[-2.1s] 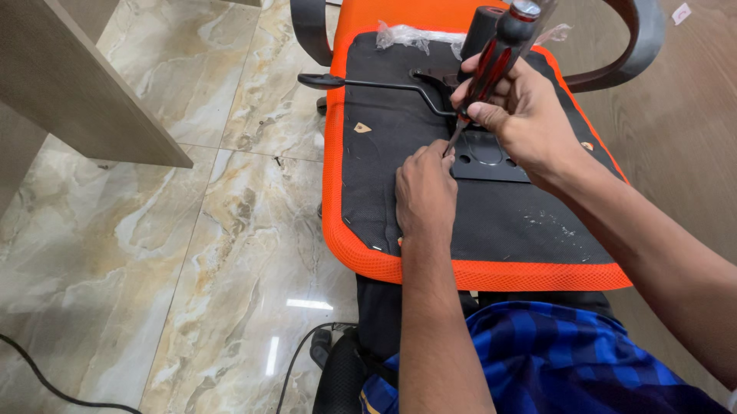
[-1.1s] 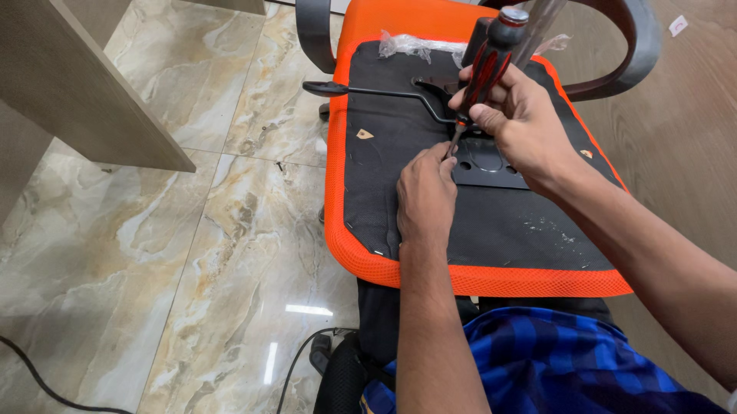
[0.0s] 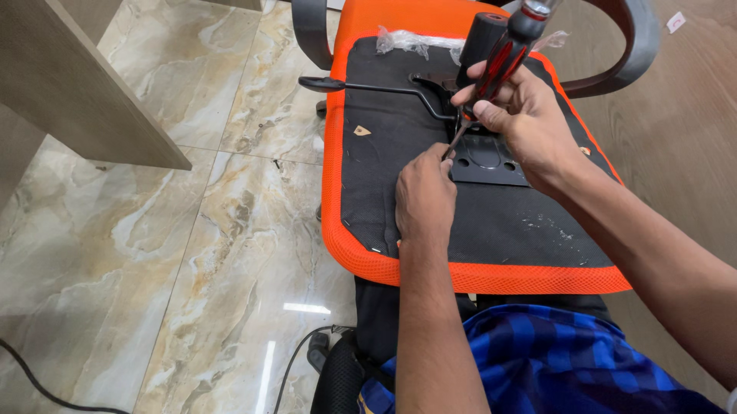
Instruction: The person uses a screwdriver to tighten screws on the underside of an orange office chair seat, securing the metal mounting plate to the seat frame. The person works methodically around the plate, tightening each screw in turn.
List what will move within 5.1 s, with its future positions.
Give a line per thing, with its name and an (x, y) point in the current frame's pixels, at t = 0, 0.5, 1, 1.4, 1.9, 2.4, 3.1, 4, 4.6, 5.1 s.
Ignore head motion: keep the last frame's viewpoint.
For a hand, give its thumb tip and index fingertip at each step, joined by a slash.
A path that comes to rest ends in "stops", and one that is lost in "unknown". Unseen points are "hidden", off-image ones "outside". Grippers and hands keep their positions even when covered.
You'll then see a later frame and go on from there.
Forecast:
red and black screwdriver: (495, 74) (485, 72) (486, 71) (504, 81) (507, 83) (505, 84) (505, 78) (504, 78) (528, 70) (474, 138)
left hand: (447, 161)/(447, 157) (448, 166)/(446, 160) (449, 165)/(442, 155) (448, 167)/(442, 163) (445, 169)/(437, 162) (446, 167)/(437, 161) (450, 170)/(429, 162) stops
right hand: (475, 106)/(471, 75) (474, 106)/(467, 74) (474, 105)/(470, 71) (471, 109)/(479, 80) (467, 112)/(478, 86) (464, 116)/(468, 95) (480, 107)/(485, 72) (478, 112)/(479, 77) (501, 100)/(502, 59) (479, 170)/(477, 165)

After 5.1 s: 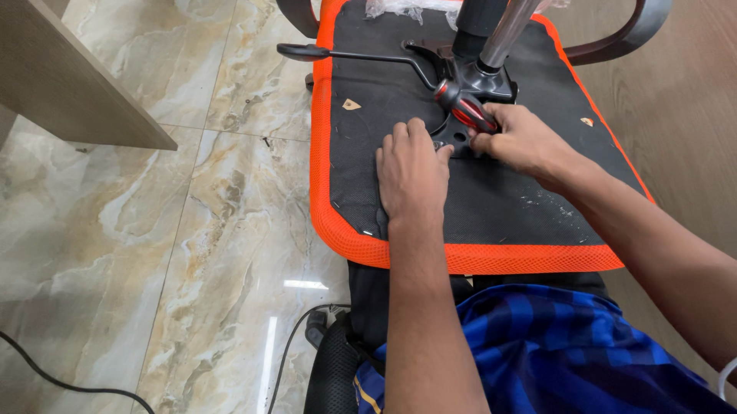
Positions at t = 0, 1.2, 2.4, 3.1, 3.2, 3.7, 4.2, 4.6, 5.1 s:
red and black screwdriver: (470, 112) (457, 126) (458, 122) stops
left hand: (447, 148)/(422, 136) (449, 149)/(425, 134) (437, 151)/(428, 142) (442, 148)/(421, 136) (447, 148)/(420, 131) (444, 146)/(420, 134) (440, 148)/(422, 137) (430, 140)/(416, 123) (425, 133)/(410, 131)
right hand: (475, 147)/(473, 141) (457, 146)/(469, 136) (460, 145)/(468, 134) stops

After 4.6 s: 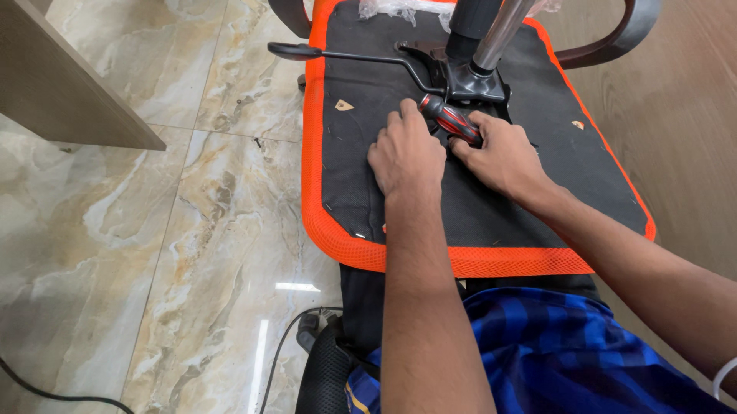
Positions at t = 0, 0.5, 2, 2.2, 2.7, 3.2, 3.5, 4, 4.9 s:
red and black screwdriver: (454, 121) (458, 119) (398, 168) (398, 174) (391, 170) (385, 172) (382, 177) (386, 176) (398, 186)
left hand: (427, 141)/(412, 123) (421, 134)/(407, 132) (376, 211)/(365, 180) (358, 208)/(361, 187) (386, 218)/(374, 196) (389, 216)/(379, 202) (391, 210)/(373, 197) (388, 213)/(380, 214) (380, 218)/(377, 198)
right hand: (456, 144)/(466, 138) (457, 143)/(464, 135) (391, 203)/(390, 199) (397, 211)/(395, 201) (385, 206)/(393, 199) (386, 206)/(403, 195) (368, 211)/(379, 203) (389, 213)/(383, 206) (385, 220)/(379, 203)

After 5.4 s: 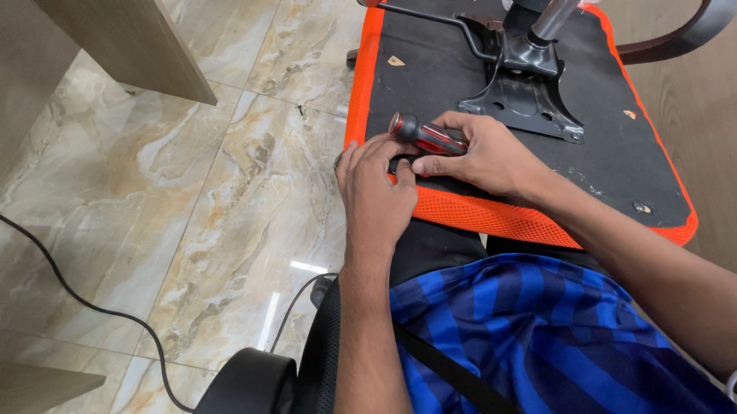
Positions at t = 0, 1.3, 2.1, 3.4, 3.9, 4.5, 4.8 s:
red and black screwdriver: (435, 138) (434, 145) (512, 47) (476, 25) (467, 30) (478, 39) (484, 46)
left hand: (403, 161)/(411, 149) (394, 156)/(401, 147) (379, 135)/(391, 113) (437, 136)/(437, 128) (429, 138)/(437, 114) (433, 143)/(442, 127) (440, 145)/(442, 128)
right hand: (418, 169)/(426, 149) (421, 176)/(441, 163) (525, 23)/(505, 28) (454, 85)/(451, 36) (460, 87)/(442, 48) (473, 100)/(453, 61) (446, 111)/(465, 58)

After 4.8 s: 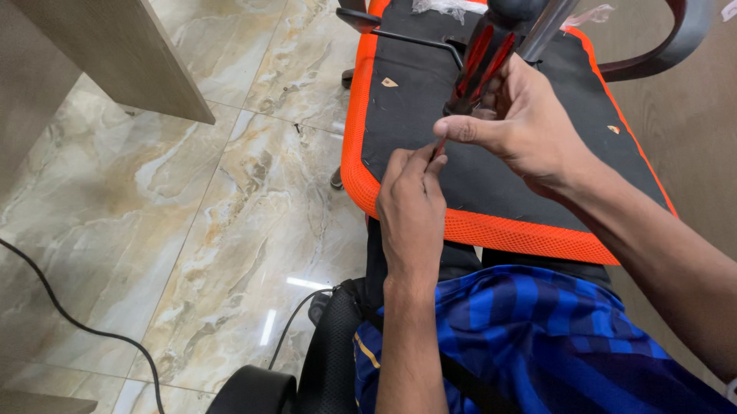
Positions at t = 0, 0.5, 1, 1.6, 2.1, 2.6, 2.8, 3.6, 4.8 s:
red and black screwdriver: (477, 71) (495, 67) (478, 76) (495, 72) (486, 71) (494, 73) (485, 73) (489, 77) (481, 78)
right hand: (443, 131)/(459, 82) (461, 123)/(472, 81) (455, 129)/(446, 96) (461, 119)/(459, 84) (475, 116)/(464, 76) (450, 123)/(441, 86) (459, 122)/(446, 90) (449, 128)/(462, 90) (440, 129)/(452, 89)

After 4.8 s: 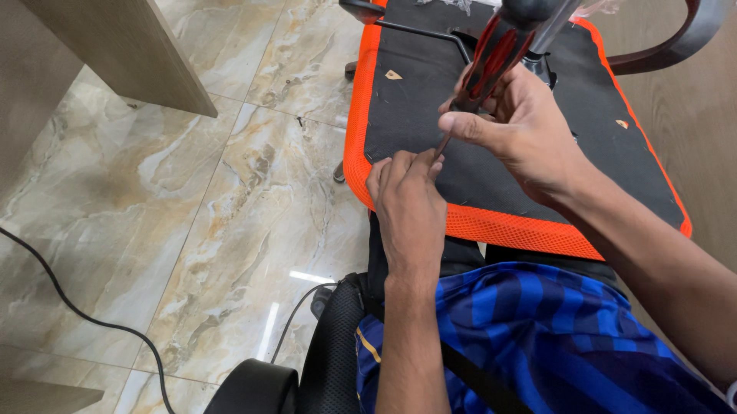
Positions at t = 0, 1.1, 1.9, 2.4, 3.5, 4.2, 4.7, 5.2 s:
red and black screwdriver: (484, 71) (462, 79) (495, 69) (472, 67) (482, 64) (494, 68) (484, 76) (483, 70)
right hand: (441, 124)/(454, 83) (450, 128)/(449, 85) (450, 120)/(447, 87) (437, 123)/(452, 75) (455, 114)/(468, 66) (447, 122)/(464, 83) (448, 130)/(460, 84) (454, 123)/(468, 75)

